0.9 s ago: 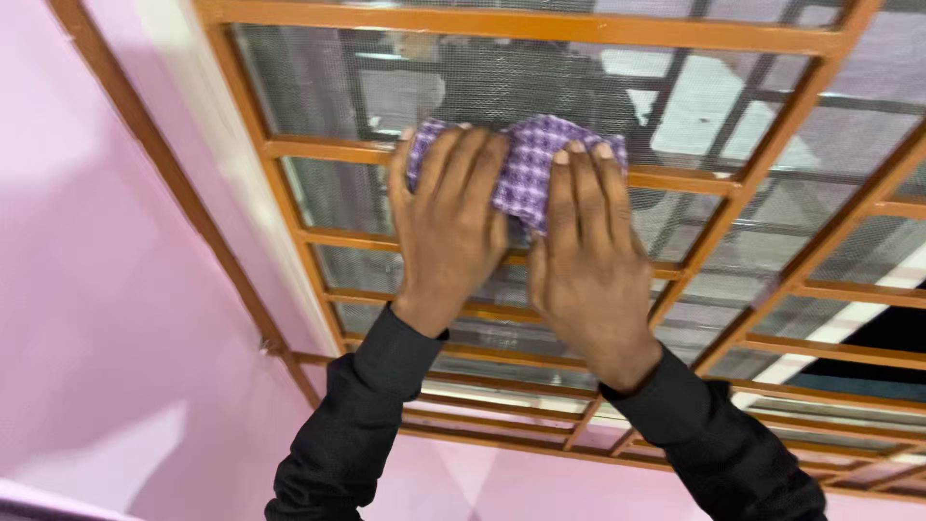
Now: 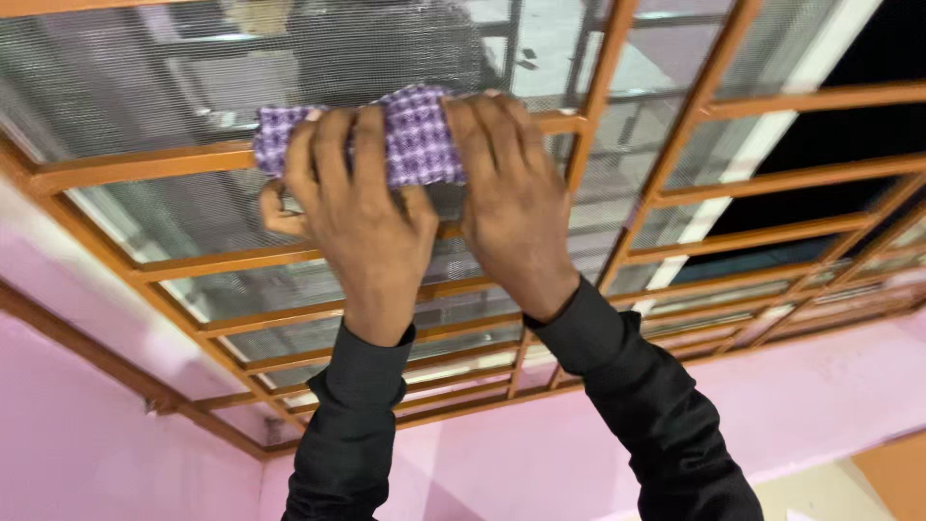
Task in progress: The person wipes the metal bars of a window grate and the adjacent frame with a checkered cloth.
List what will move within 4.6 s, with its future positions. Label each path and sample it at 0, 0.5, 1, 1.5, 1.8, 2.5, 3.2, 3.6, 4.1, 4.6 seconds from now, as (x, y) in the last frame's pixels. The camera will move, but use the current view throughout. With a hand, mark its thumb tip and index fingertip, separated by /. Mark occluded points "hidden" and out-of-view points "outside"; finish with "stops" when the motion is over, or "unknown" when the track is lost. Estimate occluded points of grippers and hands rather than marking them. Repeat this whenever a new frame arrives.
purple checkered cloth: (394, 137) (473, 123) (85, 260) (292, 258) (501, 220) (473, 257) (263, 327) (276, 321) (414, 303) (455, 311)
left hand: (401, 183)/(370, 117) (440, 160)/(454, 99) (75, 339)/(52, 259) (282, 299)/(264, 232) (491, 246)/(478, 191) (429, 309)/(455, 256) (266, 365)/(242, 313) (297, 340)/(248, 318) (416, 346)/(391, 296) (448, 350)/(439, 288)
right hand: (487, 161)/(459, 97) (548, 160)/(540, 85) (214, 284)/(123, 238) (359, 288)/(322, 235) (534, 233)/(517, 191) (527, 310)/(495, 262) (287, 363)/(279, 313) (313, 358)/(291, 325) (425, 349)/(438, 299) (454, 357)/(474, 281)

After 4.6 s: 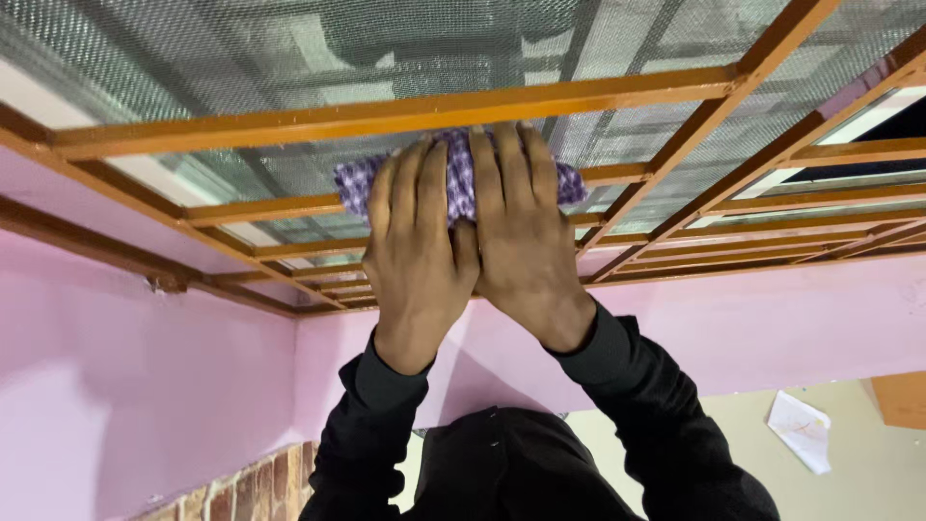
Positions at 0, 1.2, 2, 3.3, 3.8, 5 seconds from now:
purple checkered cloth: (459, 177) (477, 173) (477, 178) (456, 228) (458, 241) (460, 248)
left hand: (453, 221)/(439, 148) (467, 206)/(467, 142) (472, 206)/(470, 149) (428, 296)/(438, 233) (451, 266)/(442, 225) (453, 264)/(439, 238)
right hand: (461, 231)/(478, 140) (497, 191)/(518, 106) (495, 189)/(509, 161) (506, 279)/(474, 226) (469, 268)/(472, 217) (462, 274)/(472, 235)

